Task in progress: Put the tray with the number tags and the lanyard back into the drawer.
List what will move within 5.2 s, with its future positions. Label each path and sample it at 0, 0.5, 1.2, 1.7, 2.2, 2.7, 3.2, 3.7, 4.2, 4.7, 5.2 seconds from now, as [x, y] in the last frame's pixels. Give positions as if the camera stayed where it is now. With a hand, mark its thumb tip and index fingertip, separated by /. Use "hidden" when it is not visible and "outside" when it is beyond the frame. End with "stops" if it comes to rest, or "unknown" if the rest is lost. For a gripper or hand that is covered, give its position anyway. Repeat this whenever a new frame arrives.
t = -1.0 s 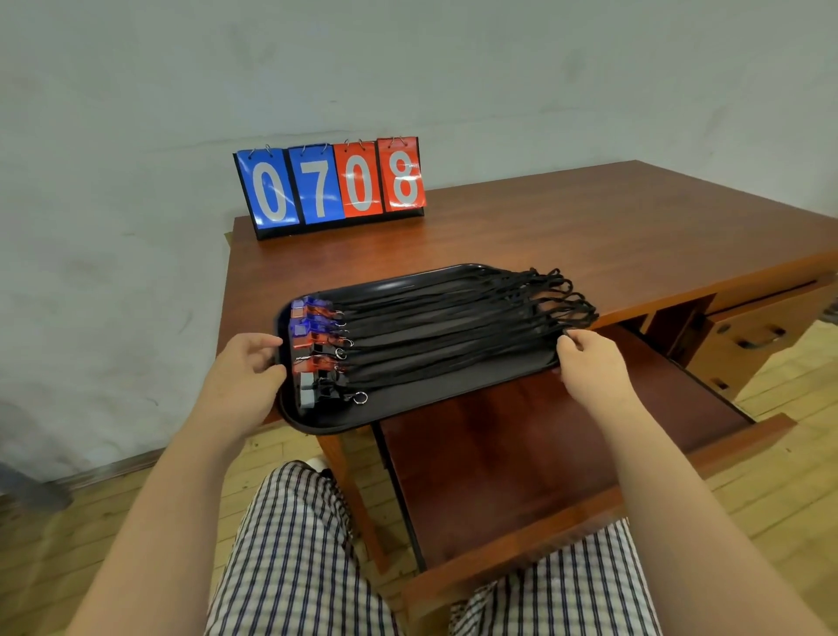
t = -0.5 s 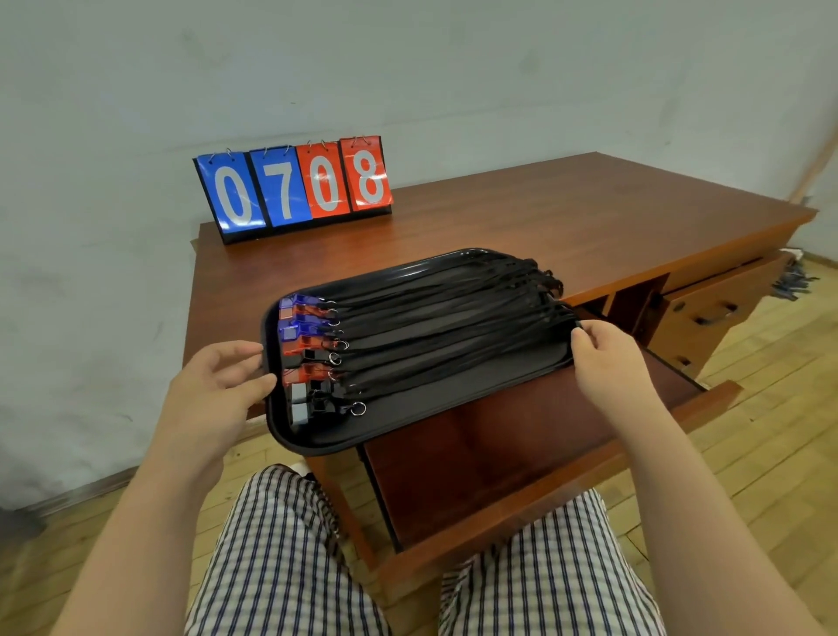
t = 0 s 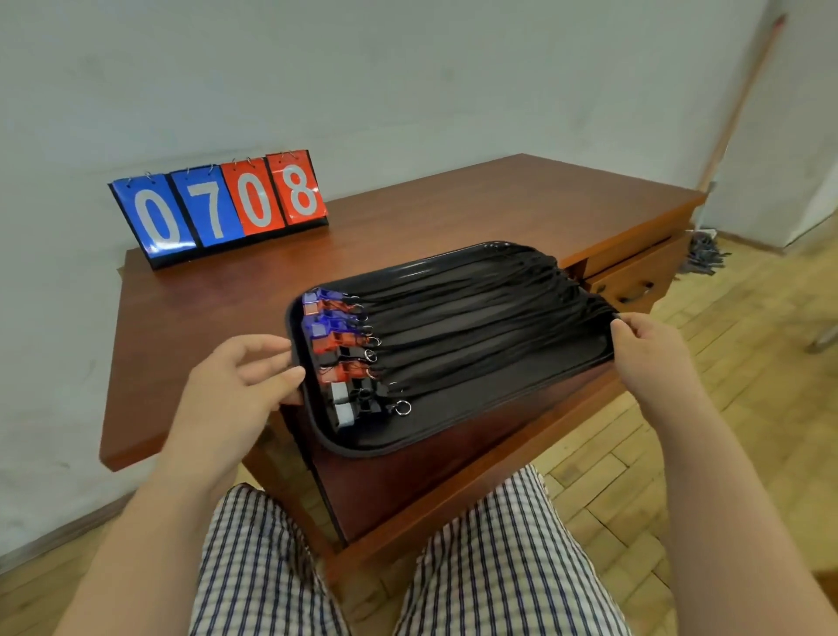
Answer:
black tray with tags and lanyards: [448, 346] [522, 394] [488, 395] [449, 392] [448, 396] [445, 397] [437, 385] [428, 368] [420, 357] [420, 347] hidden
wooden pull-out drawer: [471, 449] [471, 449] [471, 449] [471, 449] [471, 449] [471, 449] [476, 455] [458, 402] [447, 381] [429, 366] [421, 360]
left hand: [302, 369]/[294, 343] [399, 429]/[396, 407] [365, 434]/[369, 421] [337, 428]/[338, 417] [343, 425]/[339, 421] [344, 425]/[344, 424] [337, 413]/[335, 408] [392, 432]/[369, 390] [378, 420]/[360, 381] [342, 425]/[376, 376] [336, 415]/[370, 360]
right hand: [620, 317]/[605, 313] [700, 362]/[685, 361] [620, 359]/[615, 354] [570, 355]/[569, 349] [572, 367]/[568, 367] [569, 361]/[569, 351] [557, 359]/[568, 357] [533, 360]/[534, 345] [479, 398]/[489, 341] [465, 406]/[463, 334] [467, 400]/[455, 329]

